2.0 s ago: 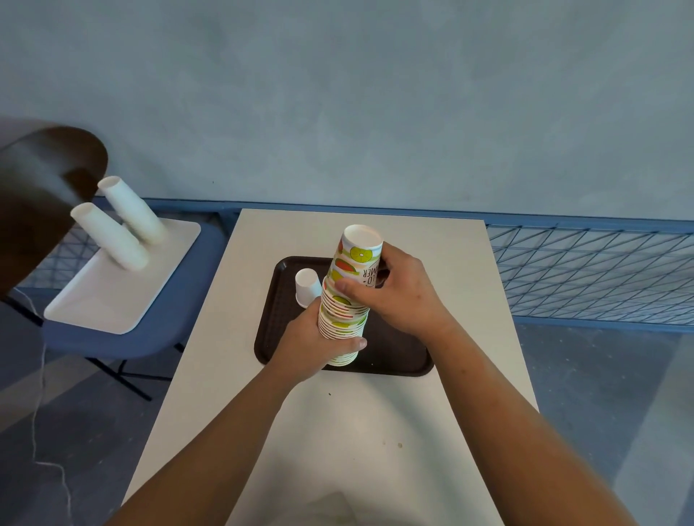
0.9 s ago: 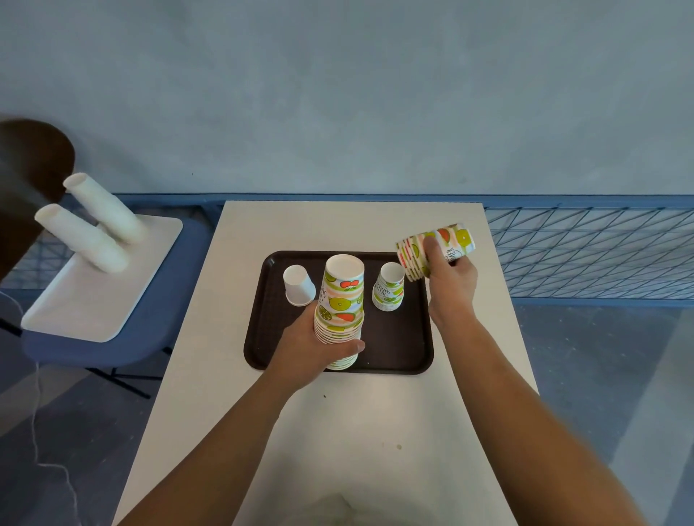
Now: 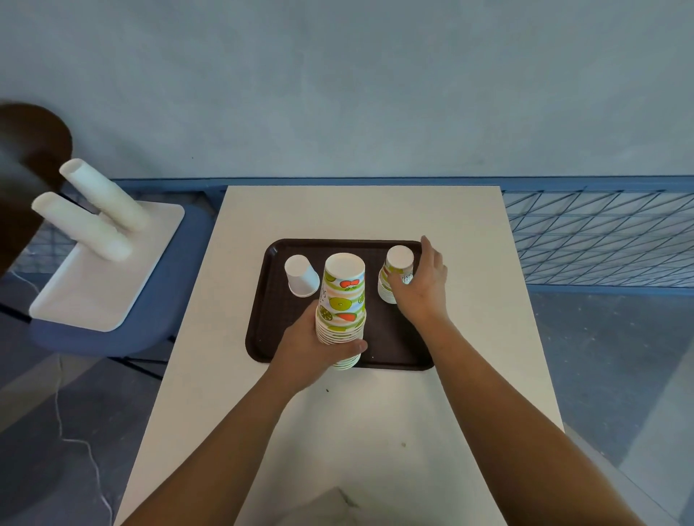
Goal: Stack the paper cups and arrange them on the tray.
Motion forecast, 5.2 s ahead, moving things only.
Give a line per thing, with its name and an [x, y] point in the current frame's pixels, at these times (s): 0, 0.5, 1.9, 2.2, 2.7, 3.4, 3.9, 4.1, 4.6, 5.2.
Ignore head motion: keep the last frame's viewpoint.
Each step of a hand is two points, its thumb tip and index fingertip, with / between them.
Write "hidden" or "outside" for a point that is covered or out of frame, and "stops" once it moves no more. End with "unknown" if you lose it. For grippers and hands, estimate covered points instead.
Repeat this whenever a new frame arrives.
fruit-patterned paper cup stack: [342, 310] [352, 317] [352, 323] [353, 315] [349, 307] [356, 315] [355, 320] [354, 322] [354, 332] [352, 312]
small bunch of fruit-patterned cups: [397, 271] [414, 309] [414, 309] [414, 309] hidden hidden hidden hidden hidden hidden
small bunch of fruit-patterned cups: hidden [356, 294] [403, 254] [445, 237] [406, 255] [412, 276] stops
small bunch of fruit-patterned cups: hidden hidden hidden hidden hidden [359, 297] [357, 302] [360, 303] [387, 271] [444, 229]
left hand: [364, 345]/[344, 307] [379, 348]/[353, 302] [376, 347]/[351, 314] [377, 341]/[353, 307] [371, 331]/[348, 297] [380, 339]/[360, 302] [377, 351]/[352, 308] [376, 350]/[353, 309] [377, 351]/[350, 312] [373, 339]/[350, 303]
right hand: [391, 272]/[425, 241] [347, 305]/[359, 271] [397, 241]/[396, 243] [440, 223]/[439, 230] [392, 261]/[414, 244] [355, 305]/[362, 276] [344, 314]/[355, 275] [347, 310]/[357, 275] [379, 269]/[386, 259] [432, 229]/[448, 224]

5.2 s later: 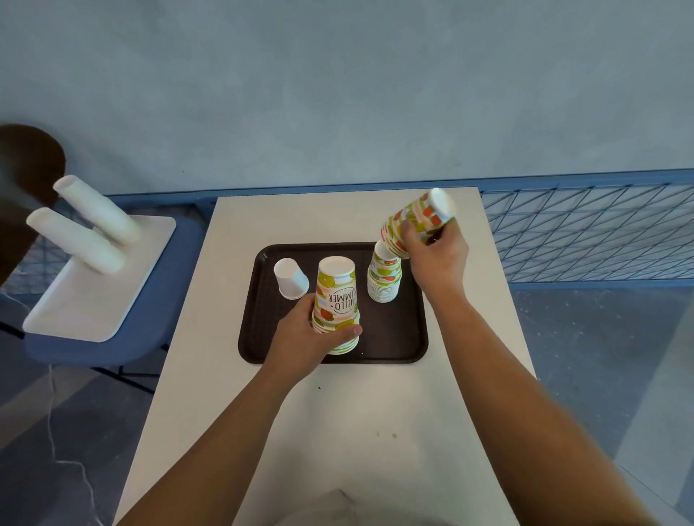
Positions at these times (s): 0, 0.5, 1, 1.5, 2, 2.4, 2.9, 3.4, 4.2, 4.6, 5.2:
fruit-patterned paper cup stack: [336, 305] [333, 302] [339, 302] [341, 305] [345, 319] [342, 301] [333, 295] [330, 282] [382, 213] [390, 241] [391, 248]
small bunch of fruit-patterned cups: [416, 222] [386, 256] [387, 260] [387, 260] [387, 260] [387, 260] [387, 260] hidden hidden hidden hidden
small bunch of fruit-patterned cups: hidden hidden [340, 292] [344, 297] [369, 271] [409, 254] [412, 219] [389, 251] [393, 259] hidden hidden
left hand: [356, 328]/[334, 297] [352, 324]/[329, 293] [357, 328]/[341, 297] [363, 344]/[337, 294] [365, 340]/[344, 304] [359, 334]/[338, 300] [355, 322]/[327, 278] [355, 304]/[324, 268] [404, 234]/[376, 203] [408, 262]/[384, 232] [386, 271]/[347, 229]
right hand: [407, 224]/[423, 219] [375, 269]/[399, 244] [343, 301]/[350, 276] [330, 300]/[344, 275] [359, 264]/[372, 253] [410, 241]/[401, 247] [398, 219]/[417, 214] [376, 266]/[399, 249] [424, 328]/[417, 320] [422, 330]/[416, 321] [389, 325]/[384, 319]

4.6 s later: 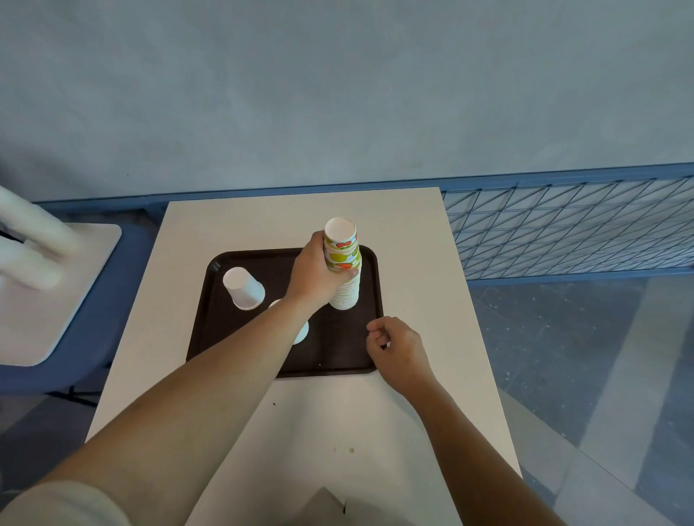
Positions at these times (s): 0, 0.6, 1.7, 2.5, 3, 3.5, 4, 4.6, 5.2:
large white paper cup stack: [22, 264] [22, 264] [22, 264] [8, 248] [32, 265] [31, 267] [11, 265] [14, 307] [52, 372]
left hand: [358, 269]/[334, 238] [330, 282]/[289, 238] outside outside [9, 286]/outside [5, 293]/outside outside outside [6, 442]/[17, 392]
right hand: [375, 339]/[369, 331] [338, 338]/[333, 331] outside outside outside outside outside outside outside

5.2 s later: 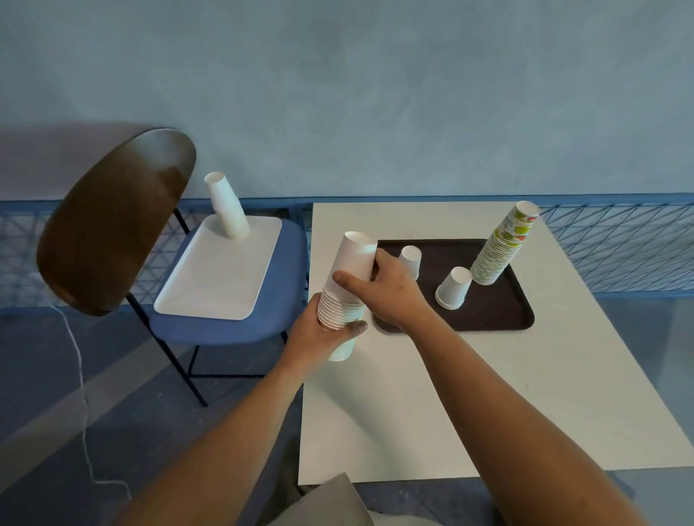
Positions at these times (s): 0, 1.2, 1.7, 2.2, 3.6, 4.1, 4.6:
large white paper cup stack: [345, 295] [428, 266] [469, 262] [450, 273] [447, 256] [456, 250] [453, 253]
small bunch of white cups: hidden hidden [493, 231] [498, 216] [518, 228] [485, 252] [474, 268]
left hand: [365, 325]/[343, 301] [438, 289]/[410, 269] [471, 289]/[443, 268] [461, 280]/[433, 259] [460, 263]/[438, 255] [468, 259]/[446, 251] [470, 276]/[442, 257]
right hand: [336, 273]/[358, 264] [425, 248]/[431, 234] [467, 244]/[472, 228] [465, 226]/[470, 218] [498, 234]/[512, 229] [464, 266]/[475, 248] [457, 285]/[465, 264]

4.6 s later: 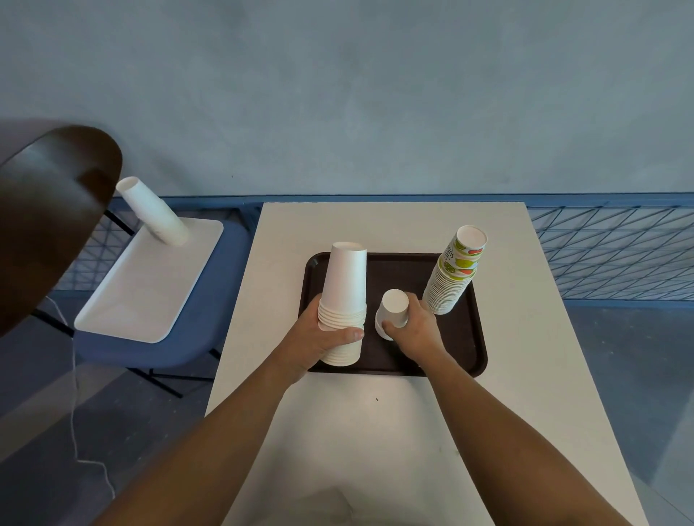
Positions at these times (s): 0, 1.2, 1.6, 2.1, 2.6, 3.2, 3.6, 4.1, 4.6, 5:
large white paper cup stack: [344, 305] [346, 314] [345, 312] [344, 328] [339, 315] [349, 310] [354, 309] [357, 316] [350, 294] [373, 254]
small bunch of white cups: [393, 312] [387, 335] [387, 335] [387, 335] [387, 335] hidden hidden hidden hidden hidden
small bunch of white cups: hidden [351, 288] [352, 286] [377, 266] [413, 270] [393, 309] [394, 317] [394, 317] hidden hidden
white paper cup: hidden hidden hidden hidden hidden hidden [359, 288] [392, 257] [399, 288] [395, 308]
left hand: [363, 335]/[350, 298] [365, 336]/[347, 302] [362, 336]/[346, 299] [365, 337]/[348, 303] [361, 329]/[346, 305] [370, 336]/[356, 305] [373, 333]/[359, 306] [378, 332]/[360, 303] [375, 308]/[353, 283] [397, 269]/[372, 248]
right hand: [383, 325]/[399, 296] [344, 291]/[363, 275] [346, 288]/[360, 271] [371, 262]/[388, 261] [402, 276]/[426, 266] [388, 322]/[404, 295] [383, 284]/[380, 258] [397, 247]/[408, 235] [390, 292]/[408, 266] [386, 310]/[403, 281]

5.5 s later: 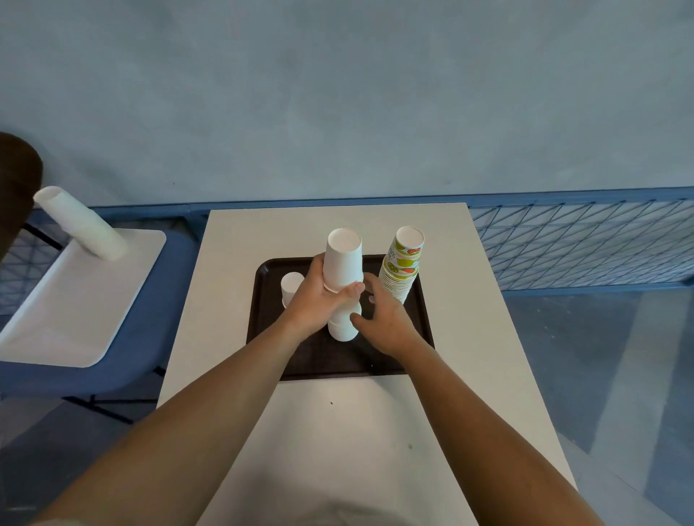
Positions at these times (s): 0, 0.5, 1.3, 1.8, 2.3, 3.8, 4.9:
large white paper cup stack: [343, 271] [345, 296] stops
left hand: [364, 285]/[341, 253] [363, 315]/[344, 285] [358, 327]/[340, 289] [353, 330]/[335, 288] [317, 325]/[302, 303] outside [64, 218]/[56, 203]
right hand: [349, 316]/[360, 278] [358, 316]/[357, 283] [371, 323]/[360, 292] [364, 327]/[359, 293] [339, 343]/[338, 349] outside/[18, 248] [71, 259]/[102, 231]

